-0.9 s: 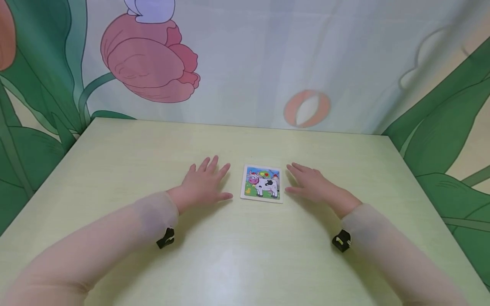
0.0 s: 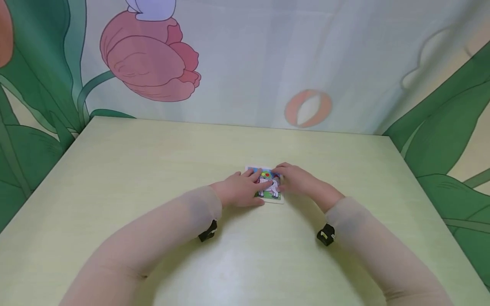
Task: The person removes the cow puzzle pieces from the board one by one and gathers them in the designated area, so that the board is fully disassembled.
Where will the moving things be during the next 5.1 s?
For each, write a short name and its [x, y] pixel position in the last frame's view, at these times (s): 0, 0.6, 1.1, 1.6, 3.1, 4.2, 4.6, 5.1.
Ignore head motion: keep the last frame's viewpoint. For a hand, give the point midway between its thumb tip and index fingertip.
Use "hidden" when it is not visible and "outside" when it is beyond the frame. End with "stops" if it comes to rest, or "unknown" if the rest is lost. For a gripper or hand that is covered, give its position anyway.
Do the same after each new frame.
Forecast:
right hand: [272, 178] [274, 178] [274, 178] [274, 178] [273, 177] [273, 170] [278, 170] [284, 172]

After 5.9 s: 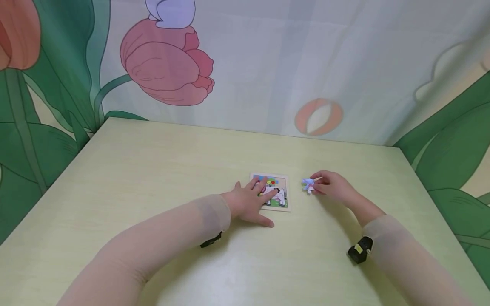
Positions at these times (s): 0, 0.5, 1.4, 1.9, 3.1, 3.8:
blue puzzle piece with windmill: [309, 184] [321, 185] [340, 188] [355, 190] [368, 194] hidden
right hand: [307, 181] [318, 181] [334, 184] [348, 186] [360, 189] [346, 182]

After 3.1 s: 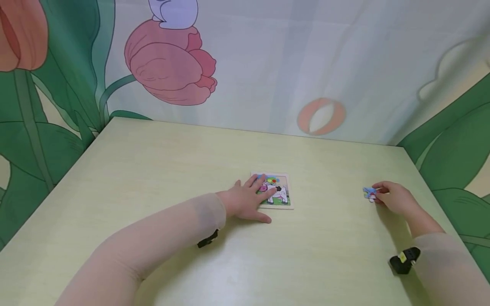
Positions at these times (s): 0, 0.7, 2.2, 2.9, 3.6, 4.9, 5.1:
blue puzzle piece with yellow and red pattern: [271, 180] [271, 180] [271, 180] [272, 180] [273, 179] [303, 182] [309, 182]
right hand: [363, 189] [349, 182] [277, 181] [276, 178] [276, 174] [306, 179] [311, 179]

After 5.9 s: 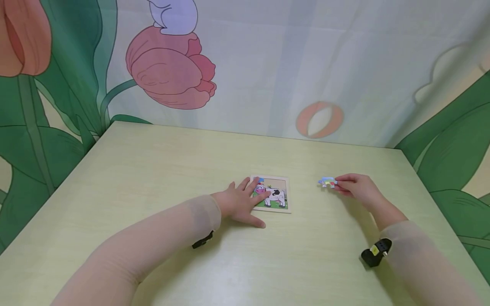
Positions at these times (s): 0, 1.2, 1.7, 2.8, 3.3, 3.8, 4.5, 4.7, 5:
blue puzzle piece with yellow and red pattern: [328, 183] [339, 188] [342, 190] hidden [341, 190] stops
right hand: [329, 179] [338, 184] [342, 186] [304, 178] [274, 176] [267, 179] [263, 179] stops

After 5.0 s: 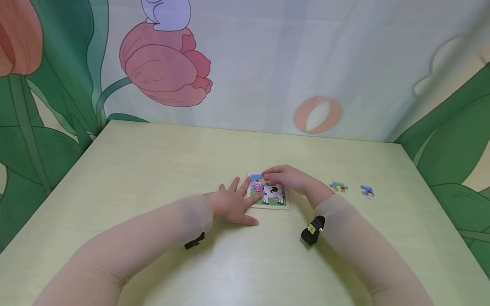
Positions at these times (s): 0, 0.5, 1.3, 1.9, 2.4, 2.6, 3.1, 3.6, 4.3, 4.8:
blue corner puzzle piece with cow's horns: [257, 178] [257, 178] [271, 177] [285, 179] [294, 179] [298, 177] [308, 174] [311, 182] stops
right hand: [262, 173] [258, 171] [272, 171] [284, 172] [293, 173] [297, 172] [305, 169] [308, 175] [317, 168] [306, 176]

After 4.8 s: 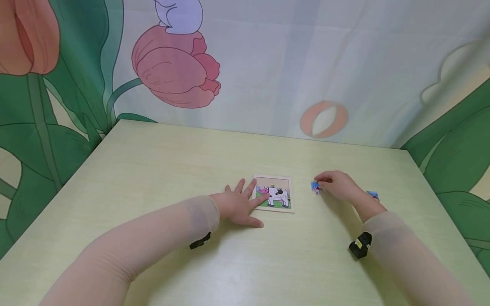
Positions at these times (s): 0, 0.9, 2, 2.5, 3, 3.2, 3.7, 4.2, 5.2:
puzzle piece with cow's black-spotted rump: [283, 193] [283, 193] [283, 192] [284, 192] [284, 191] [285, 191] [288, 192] [303, 196] [334, 203]
right hand: [311, 179] [287, 185] [285, 186] [285, 184] [285, 186] [285, 186] [289, 185] [303, 188] [332, 195]

